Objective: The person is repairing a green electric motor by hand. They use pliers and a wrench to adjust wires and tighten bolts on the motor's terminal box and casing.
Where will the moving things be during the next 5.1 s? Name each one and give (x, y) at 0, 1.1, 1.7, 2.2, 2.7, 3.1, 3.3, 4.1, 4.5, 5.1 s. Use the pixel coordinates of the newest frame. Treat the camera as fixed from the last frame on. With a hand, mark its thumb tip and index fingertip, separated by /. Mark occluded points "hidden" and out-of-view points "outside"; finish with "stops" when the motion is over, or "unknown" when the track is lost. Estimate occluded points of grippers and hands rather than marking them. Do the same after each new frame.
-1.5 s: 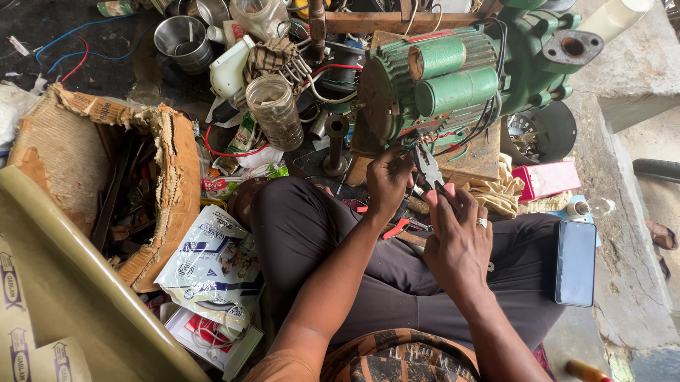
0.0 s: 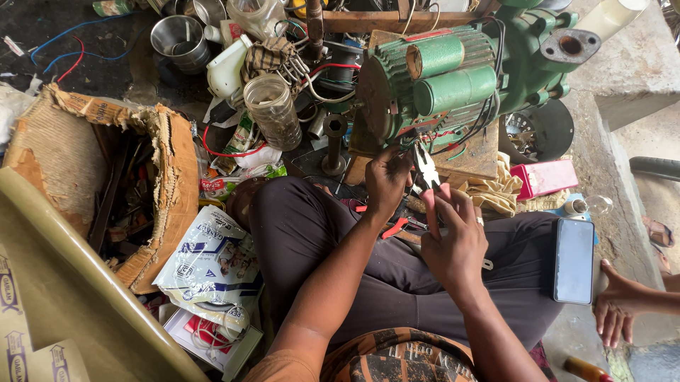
pink-handled combination pliers: (431, 183) (430, 182) (429, 189) (445, 236) (426, 237) (455, 230) (468, 220) (453, 209) (469, 217) (469, 217)
small black capacitor with leads: hidden hidden hidden hidden (419, 206) (417, 207) (414, 207) (410, 202) (402, 206) (403, 209)
left hand: (412, 155)/(414, 152) (410, 154)/(412, 154) (409, 154)/(409, 154) (406, 161)/(403, 157) (404, 164)/(401, 159) (408, 166)/(402, 159) (408, 167)/(401, 159) (414, 171)/(412, 160) (410, 170)/(405, 156) (411, 168)/(404, 156)
right hand: (434, 234)/(435, 195) (436, 223)/(437, 202) (422, 235)/(430, 207) (453, 279)/(447, 247) (412, 280)/(405, 244) (460, 260)/(453, 242) (473, 241)/(466, 227) (418, 210)/(421, 216) stops

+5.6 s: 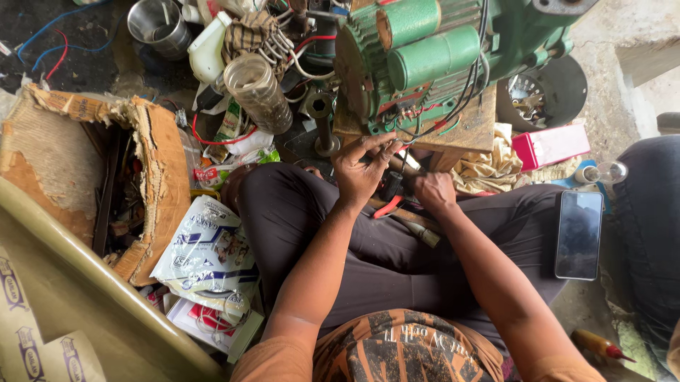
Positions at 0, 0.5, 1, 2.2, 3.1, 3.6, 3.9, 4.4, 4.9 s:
black and red motor lead wires: (453, 114) (451, 108) (456, 101) (459, 100) (454, 104) (451, 103) (448, 102) stops
small black capacitor with leads: (391, 188) (391, 184) (388, 184) (390, 184) (398, 185) (401, 180) stops
left hand: (398, 146)/(392, 134) (393, 142)/(396, 129) (396, 140)/(400, 132) (396, 141)/(400, 131) (404, 148)/(408, 134) (404, 141)/(399, 129) (401, 129)/(404, 116) stops
right hand: (421, 187)/(425, 194) (407, 185)/(405, 178) (412, 120)/(416, 114) (411, 124)/(413, 118) (413, 147)/(418, 134) (407, 143)/(412, 134) (408, 135)/(408, 133) (414, 131)/(415, 141) (410, 128)/(410, 135)

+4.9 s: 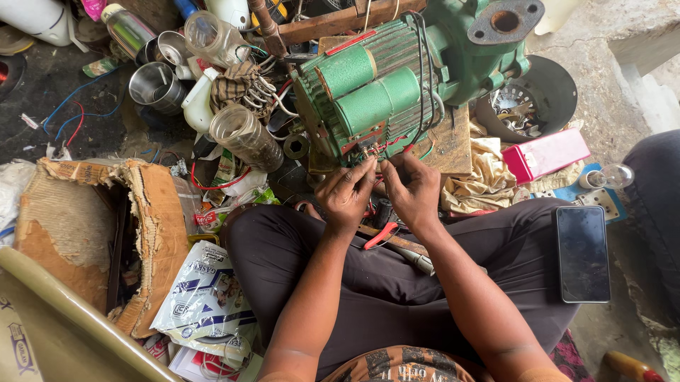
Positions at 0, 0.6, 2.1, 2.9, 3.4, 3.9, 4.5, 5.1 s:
red-handled wire stripper: (382, 233) (382, 233) (405, 267) (479, 265) (445, 219) (447, 216) (444, 221) (424, 253)
black and red motor lead wires: (420, 132) (421, 134) (423, 141) stops
small black capacitor with leads: (381, 212) (381, 217) (383, 249) hidden hidden hidden hidden hidden
left hand: (373, 163)/(369, 156) (386, 181)/(381, 167) (390, 193)/(398, 187) (409, 197)/(410, 187) (414, 198)/(413, 187) (415, 202)/(414, 188) (417, 203)/(417, 191) (386, 183)/(387, 175)
right hand: (385, 163)/(387, 169) (390, 180)/(391, 178) (414, 287)/(430, 287) (469, 299)/(461, 288) (436, 241)/(448, 221) (441, 236)/(452, 222) (439, 231)/(448, 226) (421, 270)/(430, 261)

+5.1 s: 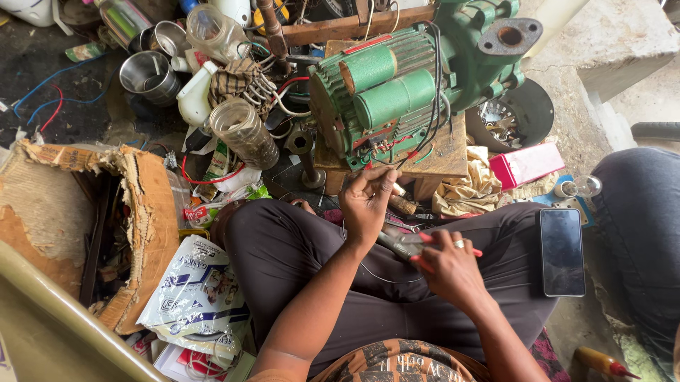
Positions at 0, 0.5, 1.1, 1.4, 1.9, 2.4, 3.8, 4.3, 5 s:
left hand: (392, 176)/(393, 168) (393, 165)/(392, 159) (388, 164)/(383, 162) (384, 164)/(381, 155) (383, 162)/(377, 161) (382, 162)/(350, 149) (312, 149)/(294, 145) (309, 120)/(287, 119) (302, 88)/(281, 91)
right hand: (416, 264)/(424, 256) (410, 227)/(408, 212) (396, 157)/(397, 151) (395, 156)/(394, 150) (393, 155)/(393, 149) (395, 163)/(397, 153) outside outside outside

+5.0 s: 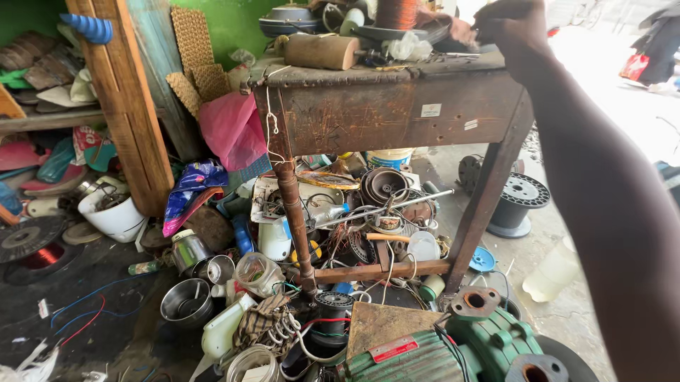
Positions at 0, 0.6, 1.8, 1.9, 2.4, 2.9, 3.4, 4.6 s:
left hand: (302, 351)/(281, 349) (304, 351)/(283, 348) outside outside outside outside outside outside
right hand: (479, 39)/(474, 32) (485, 61)/(481, 60) outside outside outside outside outside outside

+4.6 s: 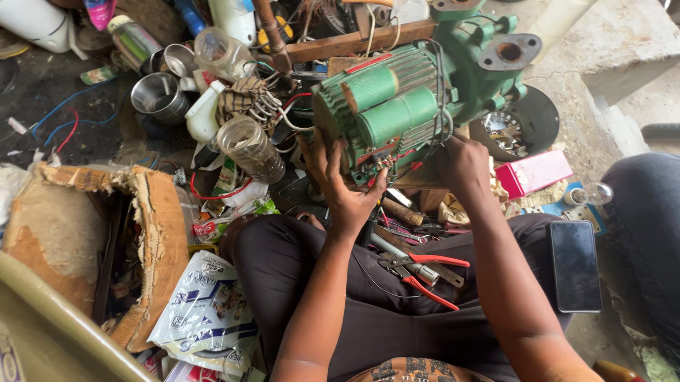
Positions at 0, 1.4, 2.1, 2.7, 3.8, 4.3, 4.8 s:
left hand: (386, 167)/(338, 139) (380, 184)/(326, 147) (378, 183)/(324, 148) (378, 183)/(324, 149) (374, 184)/(329, 151) (370, 184)/(330, 150) (379, 182)/(331, 151)
right hand: (440, 144)/(443, 144) (391, 171)/(398, 169) (392, 171)/(399, 168) (390, 169)/(398, 171) stops

